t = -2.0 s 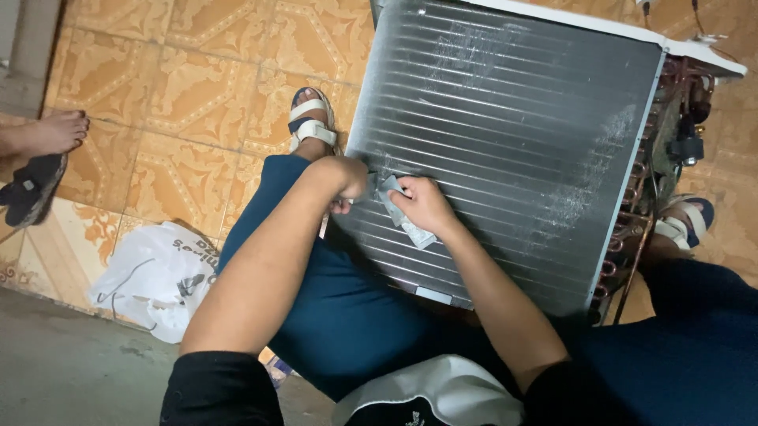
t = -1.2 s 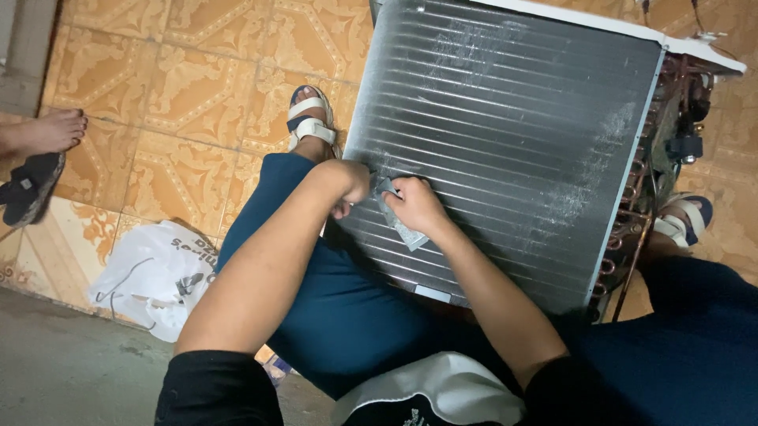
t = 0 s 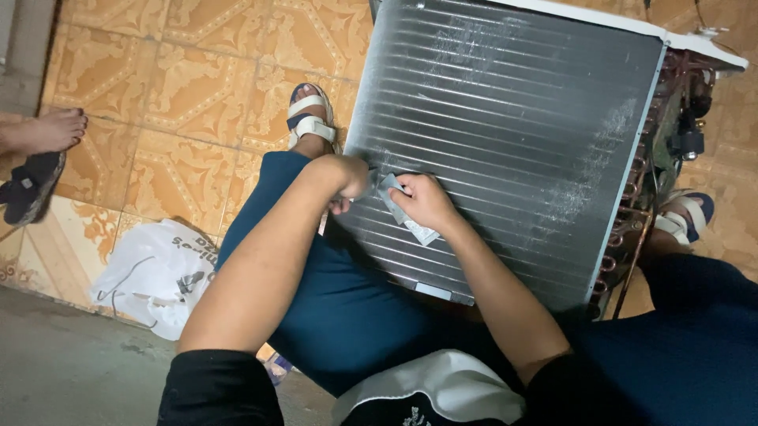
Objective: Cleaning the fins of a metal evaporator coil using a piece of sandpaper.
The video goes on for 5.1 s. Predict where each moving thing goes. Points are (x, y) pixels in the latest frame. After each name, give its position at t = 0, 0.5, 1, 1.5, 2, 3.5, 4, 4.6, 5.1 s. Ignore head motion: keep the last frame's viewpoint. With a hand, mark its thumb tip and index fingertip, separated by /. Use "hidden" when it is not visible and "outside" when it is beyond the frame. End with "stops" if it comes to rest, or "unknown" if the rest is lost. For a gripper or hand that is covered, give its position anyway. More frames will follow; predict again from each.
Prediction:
dark sandpaper piece with thin tool: (368, 183) (369, 185) (371, 184) (373, 185) (372, 184) (373, 183) (372, 183) (370, 180) (378, 168)
left hand: (353, 190)/(345, 204) (354, 192)/(348, 208) (356, 187)/(349, 205) (358, 192)/(349, 206) (358, 189)/(350, 206) (360, 188)/(350, 200) (358, 187)/(350, 203) (353, 187)/(345, 201) (359, 179)/(353, 185)
right hand: (391, 194)/(391, 193) (389, 199)/(395, 203) (387, 196)/(395, 201) (388, 197)/(397, 203) (388, 198)/(395, 203) (389, 196)/(400, 210) (395, 190)/(392, 191) (392, 188)/(387, 185) (397, 181)/(396, 177)

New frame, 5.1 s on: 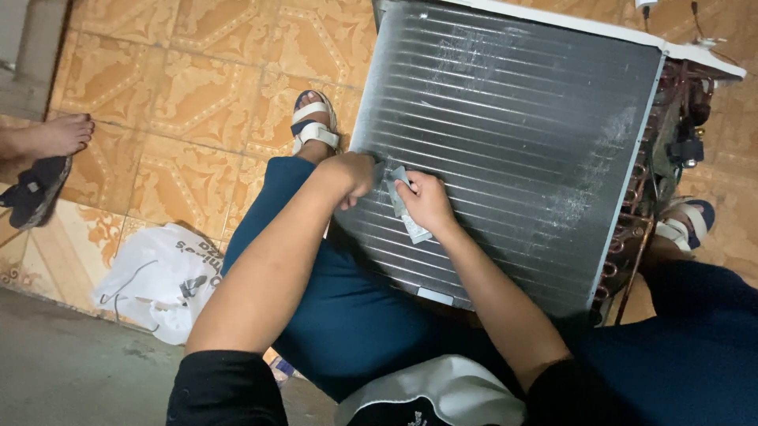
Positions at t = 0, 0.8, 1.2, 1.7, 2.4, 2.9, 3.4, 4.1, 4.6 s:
light grey folded sandpaper: (404, 207) (404, 209) (403, 209) (401, 206) (402, 207) (402, 192) (406, 199) (407, 201) (410, 188)
right hand: (397, 186)/(395, 182) (393, 186)/(395, 183) (392, 186)/(396, 182) (392, 184)/(396, 179) (389, 184)/(395, 175) (396, 169)/(395, 162) (397, 176)/(397, 175) (395, 177)/(397, 177) (400, 167)/(404, 173)

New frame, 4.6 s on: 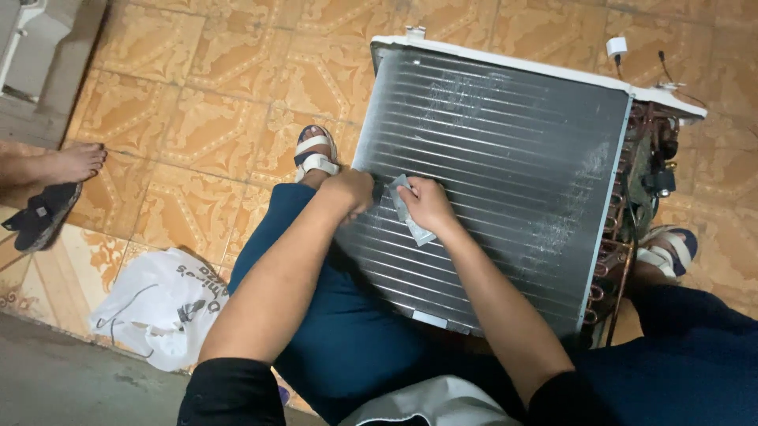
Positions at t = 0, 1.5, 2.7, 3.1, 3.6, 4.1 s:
light grey folded sandpaper: (407, 212) (405, 227) (406, 228) (403, 226) (403, 226) (409, 222)
left hand: (357, 203)/(352, 211) (363, 186)/(362, 190) (355, 196)/(356, 194) (357, 190)/(357, 191) (362, 184)/(363, 189) (364, 188)/(363, 191)
right hand: (399, 192)/(402, 198) (392, 210)/(397, 217) (398, 208)/(399, 210) (395, 206)/(395, 206) (391, 204)/(397, 211) (402, 202)/(400, 205)

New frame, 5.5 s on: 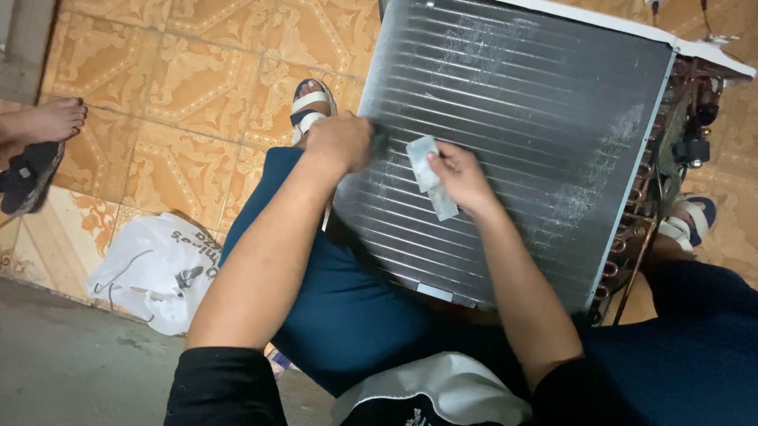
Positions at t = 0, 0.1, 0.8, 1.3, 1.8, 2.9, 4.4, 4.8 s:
light grey folded sandpaper: (430, 178) (439, 162) (461, 181) (414, 212) stops
dark sandpaper piece with thin tool: (377, 143) (373, 135) (362, 132) (362, 184) (365, 187) (372, 191) stops
left hand: (356, 145)/(356, 143) (354, 139)/(356, 135) (348, 133)/(353, 123) (359, 194)/(365, 183) (368, 198)/(368, 186) (367, 194)/(375, 183) (363, 179)/(371, 175) (365, 185)/(373, 179)
right hand: (428, 158)/(422, 146) (443, 147)/(436, 133) (459, 178)/(472, 173) (401, 201)/(407, 198) (397, 207)/(405, 206) (397, 206)/(406, 211) (399, 200)/(404, 205) (396, 202)/(407, 211)

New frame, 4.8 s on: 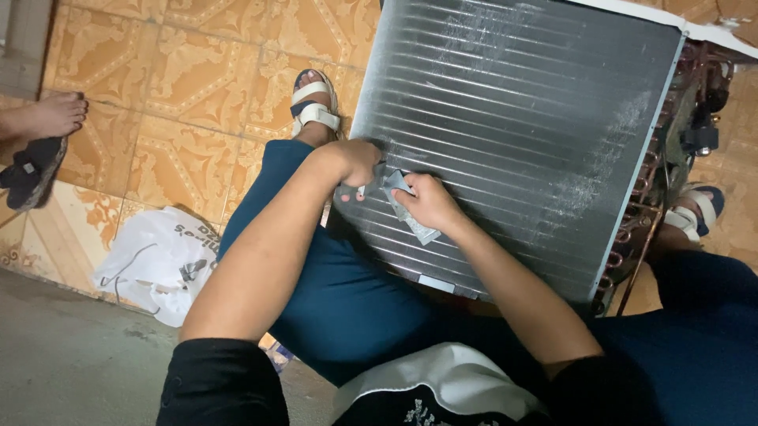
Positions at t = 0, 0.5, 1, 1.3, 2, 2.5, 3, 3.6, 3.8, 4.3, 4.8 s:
left hand: (362, 181)/(370, 175) (363, 180)/(371, 176) (363, 179)/(370, 171) (367, 181)/(373, 179) (371, 180)/(377, 176) (369, 181)/(360, 195) (376, 175)/(375, 186) (360, 169)/(363, 167) (364, 177)/(364, 172) (369, 180)/(370, 181) (369, 183)/(368, 187)
right hand: (393, 197)/(405, 205) (392, 197)/(404, 205) (393, 194)/(404, 202) (389, 196)/(398, 200) (393, 192)/(406, 198) (393, 187)/(403, 197) (395, 187)/(403, 191) (398, 185)/(403, 180) (395, 194)/(400, 180) (394, 194)/(399, 188) (394, 192)/(401, 188)

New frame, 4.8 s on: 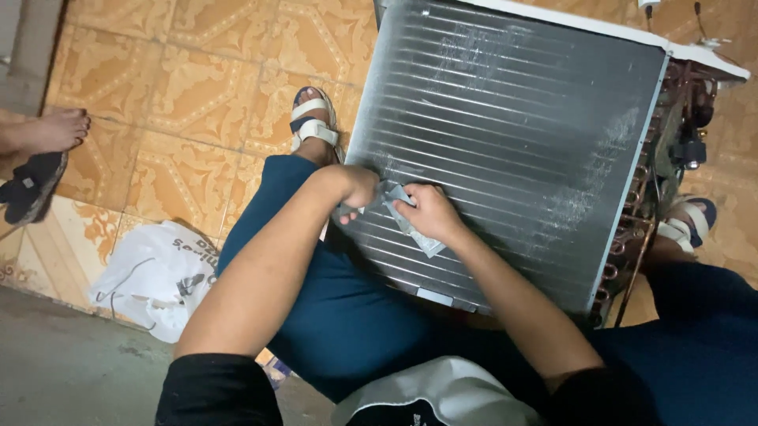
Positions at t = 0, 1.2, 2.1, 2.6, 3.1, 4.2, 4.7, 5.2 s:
light grey folded sandpaper: (410, 221) (412, 220) (402, 194) (417, 178) (418, 175) (399, 207) (411, 191) (415, 191)
dark sandpaper piece with thin tool: (368, 201) (362, 192) (364, 177) (371, 160) (370, 160) (359, 187) (365, 173) (376, 165)
left hand: (370, 196)/(368, 200) (359, 186)/(362, 186) (354, 180)/(351, 188) (359, 173)/(352, 186) (362, 170)/(353, 172) (357, 188)/(357, 180) (357, 180)/(359, 168) (367, 176)/(372, 162)
right hand: (394, 206)/(401, 202) (398, 201)/(404, 209) (400, 191)/(408, 178) (411, 195)/(427, 168) (418, 197)/(423, 156) (391, 196)/(397, 189) (408, 182)/(414, 176) (412, 181)/(419, 173)

